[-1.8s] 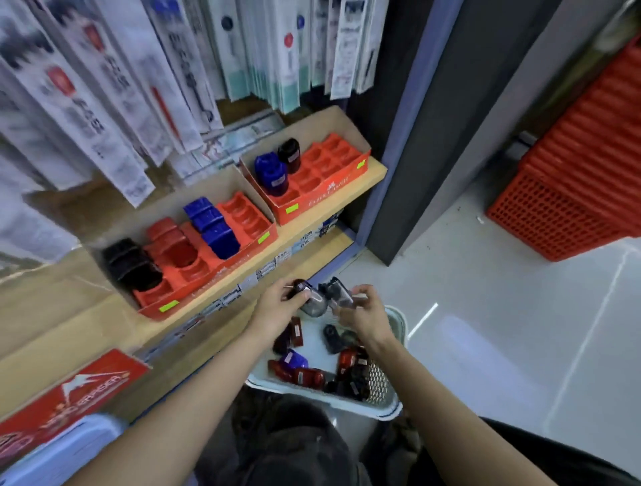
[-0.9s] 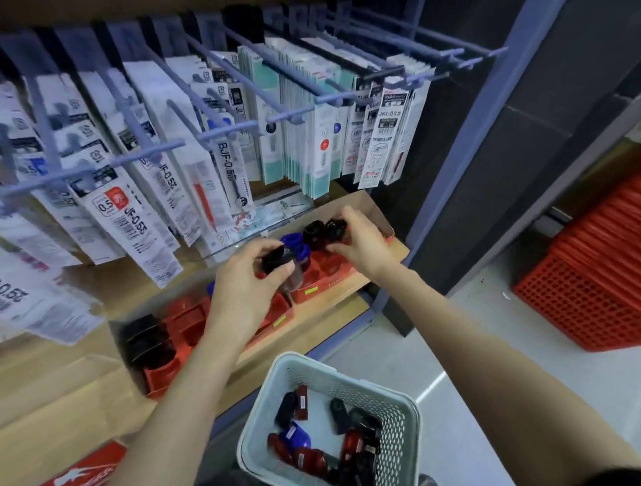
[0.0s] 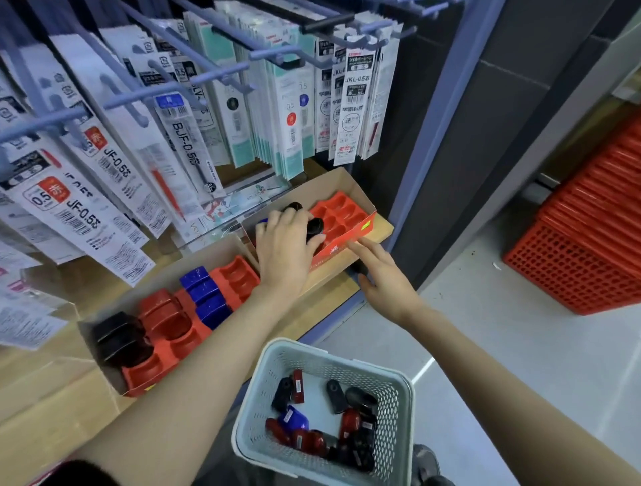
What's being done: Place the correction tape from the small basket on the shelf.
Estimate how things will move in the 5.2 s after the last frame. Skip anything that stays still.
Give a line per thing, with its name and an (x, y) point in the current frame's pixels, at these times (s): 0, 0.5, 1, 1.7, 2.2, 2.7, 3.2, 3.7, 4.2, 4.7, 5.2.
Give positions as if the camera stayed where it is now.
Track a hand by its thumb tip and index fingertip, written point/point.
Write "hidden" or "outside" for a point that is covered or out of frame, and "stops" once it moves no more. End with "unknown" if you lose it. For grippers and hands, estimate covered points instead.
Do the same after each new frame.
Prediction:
black oval correction tape with clear cap: (314, 227) (311, 240) stops
red flat correction tape: (297, 386) (297, 386) (297, 386) (301, 384) (307, 387) (313, 378) (296, 366) (144, 344) (177, 338) (172, 338) (172, 338)
black flat correction tape: (337, 396) (337, 396) (337, 396) (318, 387) (322, 389) (333, 385) (315, 380) (248, 369) (275, 359) (248, 385) (189, 380)
black oval correction tape with clear cap: (362, 399) (362, 399) (362, 399) (332, 388) (337, 386) (353, 380) (343, 373) (282, 372) (306, 363) (278, 379) (255, 384)
left hand: (323, 231)/(307, 215) (335, 324)/(335, 303) (308, 395)/(292, 367) (310, 393)/(301, 383) (308, 396)/(309, 381) (312, 383)/(313, 375) (300, 380)/(292, 358) (171, 347)/(141, 334) (183, 338)/(162, 314) (228, 401)/(236, 356) (176, 392)/(178, 380)
right hand: (363, 273)/(346, 239) (379, 363)/(365, 356) (344, 407)/(362, 388) (319, 398)/(331, 391) (319, 396)/(325, 392) (334, 391)/(335, 383) (318, 374)/(323, 373) (247, 367)/(249, 354) (273, 360)/(276, 347) (253, 388)/(248, 379) (223, 395)/(219, 368)

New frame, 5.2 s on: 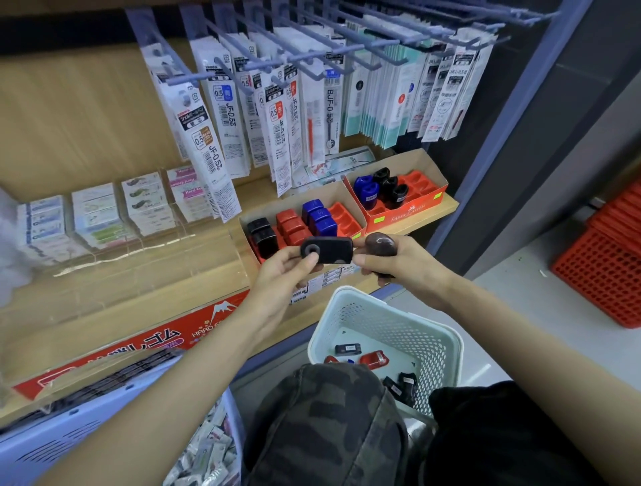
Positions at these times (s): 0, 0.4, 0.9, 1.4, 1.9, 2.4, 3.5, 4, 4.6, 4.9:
black flat correction tape: (327, 251) (309, 259) (270, 245) (273, 250) stops
black oval correction tape with clear cap: (382, 248) (345, 244) (359, 237) (385, 238) (438, 174) (401, 171) hidden hidden hidden (402, 170)
red oval correction tape: (374, 360) (374, 360) (374, 360) (374, 360) (374, 360) (374, 360) (374, 360) (379, 355) (390, 342) (418, 312)
red oval correction tape: (367, 382) (367, 382) (367, 382) (367, 382) (367, 382) (367, 382) (367, 382) (367, 382) (366, 346) (385, 309)
left hand: (317, 259)/(317, 252) (317, 271)/(321, 238) (274, 247)/(256, 227) (278, 254)/(266, 239) (378, 209)/(380, 185) (376, 211)/(377, 210) (349, 353)/(354, 334) (364, 348)/(361, 335) (369, 347)/(369, 338) (386, 310)/(388, 301)
right hand: (352, 262)/(347, 248) (319, 265)/(326, 249) (333, 250)/(343, 233) (374, 249)/(381, 237) (431, 176)/(439, 168) (400, 170)/(396, 161) (385, 362)/(376, 346) (382, 364)/(384, 352) (388, 349)/(389, 345) (416, 317)/(412, 309)

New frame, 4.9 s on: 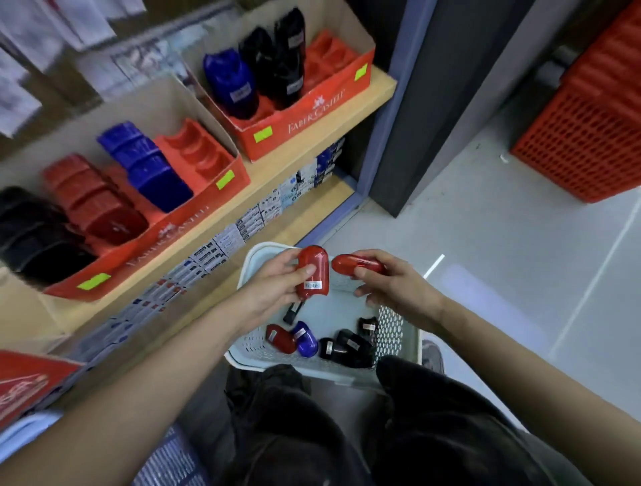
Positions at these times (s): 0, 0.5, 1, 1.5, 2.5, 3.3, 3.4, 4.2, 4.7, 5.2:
red oval correction tape: (358, 266) (373, 69) (330, 19) (317, 23) stops
red oval correction tape: (312, 271) (290, 69) (282, 15) (274, 23) (333, 28) (333, 30) (332, 31) stops
left hand: (314, 272)/(317, 256) (299, 71)/(292, 39) (293, 16)/outside (283, 18)/outside (293, 147)/(263, 86) (270, 132)/(259, 90) (269, 131)/(258, 89) (270, 131)/(259, 91) (266, 103)/(260, 64) (305, 280)/(312, 278)
right hand: (356, 273)/(350, 260) (379, 76)/(396, 64) (334, 17)/outside (348, 34)/(330, 2) (319, 35)/(332, 9) (314, 33)/(346, 10) (320, 46)/(344, 11) (339, 36)/(313, 8) (375, 65)/(355, 32) (352, 312)/(341, 308)

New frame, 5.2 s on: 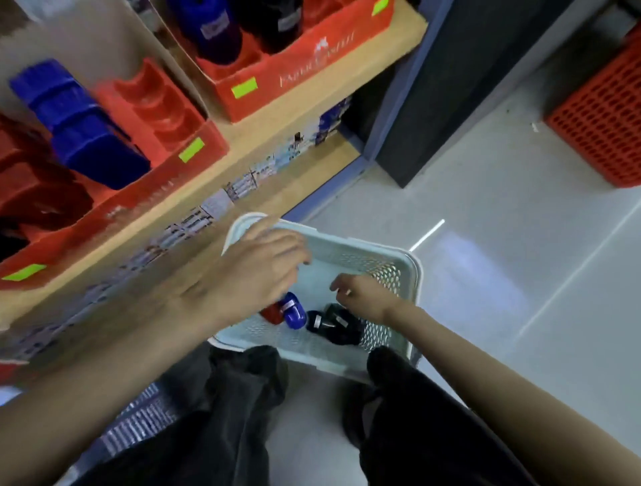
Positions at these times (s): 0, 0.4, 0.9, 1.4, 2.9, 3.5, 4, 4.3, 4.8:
blue oval correction tape: (292, 311) (292, 311) (311, 290) (333, 256) (208, 17) (219, 35) stops
black flat correction tape: (284, 278) (284, 278) (289, 264) (281, 252) outside (120, 57) (128, 74) (110, 60) (110, 60)
left hand: (293, 265)/(301, 261) (290, 283)/(283, 263) (288, 269)/(290, 258) (275, 245)/(277, 239) outside (86, 39)/outside (110, 91)/(118, 56) (281, 297)/(288, 285) (268, 312)/(279, 293)
right hand: (343, 294)/(332, 287) (293, 308)/(303, 287) (302, 296)/(310, 276) (324, 255)/(335, 224) (179, 44)/(212, 7) (224, 133)/(201, 111) (284, 173)/(257, 160) (343, 297)/(333, 287) (334, 313)/(340, 293)

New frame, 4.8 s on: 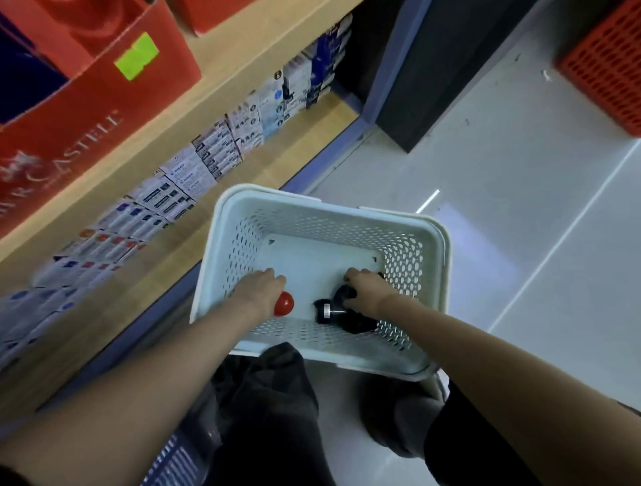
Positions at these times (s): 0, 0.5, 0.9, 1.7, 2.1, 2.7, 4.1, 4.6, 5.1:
red oval correction tape: (281, 304) (285, 280) (284, 274) (234, 243) hidden hidden hidden hidden hidden
black oval correction tape with clear cap: (332, 313) (332, 313) (323, 291) (445, 200) hidden outside hidden hidden hidden
black flat correction tape: (347, 298) (341, 300) (334, 287) (495, 150) hidden outside outside outside outside
left hand: (269, 304)/(279, 282) (290, 283)/(280, 277) (291, 273)/(282, 268) (225, 218)/(244, 213) unknown
right hand: (344, 299)/(348, 276) (340, 313)/(341, 287) (319, 304)/(328, 288) (387, 168)/(431, 132) unknown

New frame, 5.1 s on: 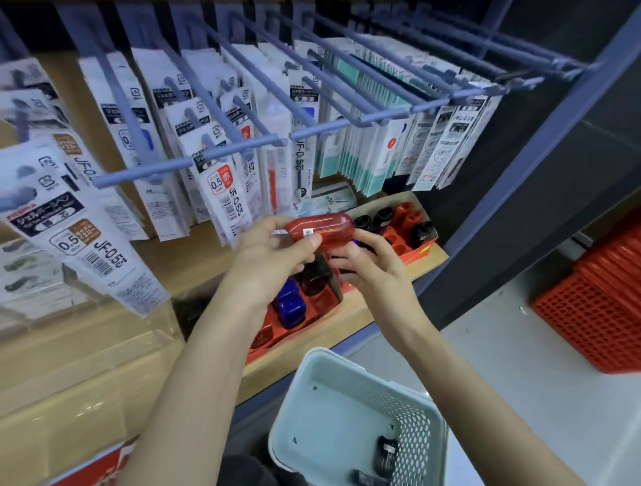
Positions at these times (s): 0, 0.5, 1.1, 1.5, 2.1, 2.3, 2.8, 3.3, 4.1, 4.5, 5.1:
red oval correction tape: (322, 231) (400, 234) (385, 242) (379, 240) (372, 240) (390, 245) (450, 213) (427, 230) hidden hidden hidden
black oval correction tape with clear cap: (423, 233) (422, 233) (422, 232) (428, 223) (392, 229) (392, 229) (394, 229) (394, 229) hidden hidden hidden
black flat correction tape: (369, 479) (369, 479) (369, 479) (369, 479) (369, 479) (369, 479) (369, 479) (369, 479) (369, 479) (368, 485) (353, 437)
black oval correction tape with clear cap: (386, 455) (386, 455) (386, 455) (386, 455) (386, 455) (386, 455) (386, 455) (386, 455) (386, 455) (381, 468) (372, 449)
left hand: (320, 238)/(307, 221) (376, 241)/(352, 214) (389, 236)/(379, 225) (378, 235)/(372, 221) (376, 234)/(367, 223) (402, 242)/(390, 235) (400, 261)/(390, 231) (385, 271)/(383, 237) (369, 470)/(363, 452) outside/(358, 480) (346, 436)/(347, 435)
right hand: (344, 247)/(342, 233) (416, 242)/(413, 229) (417, 235)/(432, 215) (418, 222)/(433, 207) (404, 228)/(399, 205) (402, 248)/(392, 228) (432, 220)/(450, 196) (424, 227)/(426, 217) (392, 444)/(381, 428) (381, 442)/(379, 431) (366, 452)/(376, 444)

